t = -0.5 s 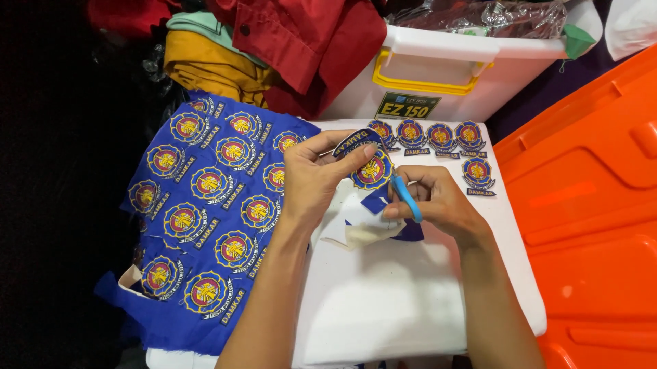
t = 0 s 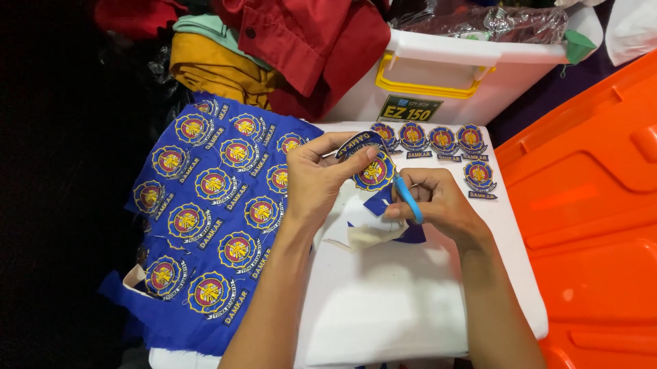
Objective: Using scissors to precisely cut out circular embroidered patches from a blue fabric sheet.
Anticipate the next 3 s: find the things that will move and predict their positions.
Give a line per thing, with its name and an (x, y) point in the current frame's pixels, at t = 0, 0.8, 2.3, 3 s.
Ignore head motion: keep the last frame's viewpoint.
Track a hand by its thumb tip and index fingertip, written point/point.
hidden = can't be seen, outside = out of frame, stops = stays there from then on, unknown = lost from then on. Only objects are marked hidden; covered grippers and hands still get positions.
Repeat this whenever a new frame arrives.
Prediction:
right hand: (383, 210)/(399, 207) (381, 212)/(398, 207) (390, 219)/(407, 213) (390, 214)/(421, 211)

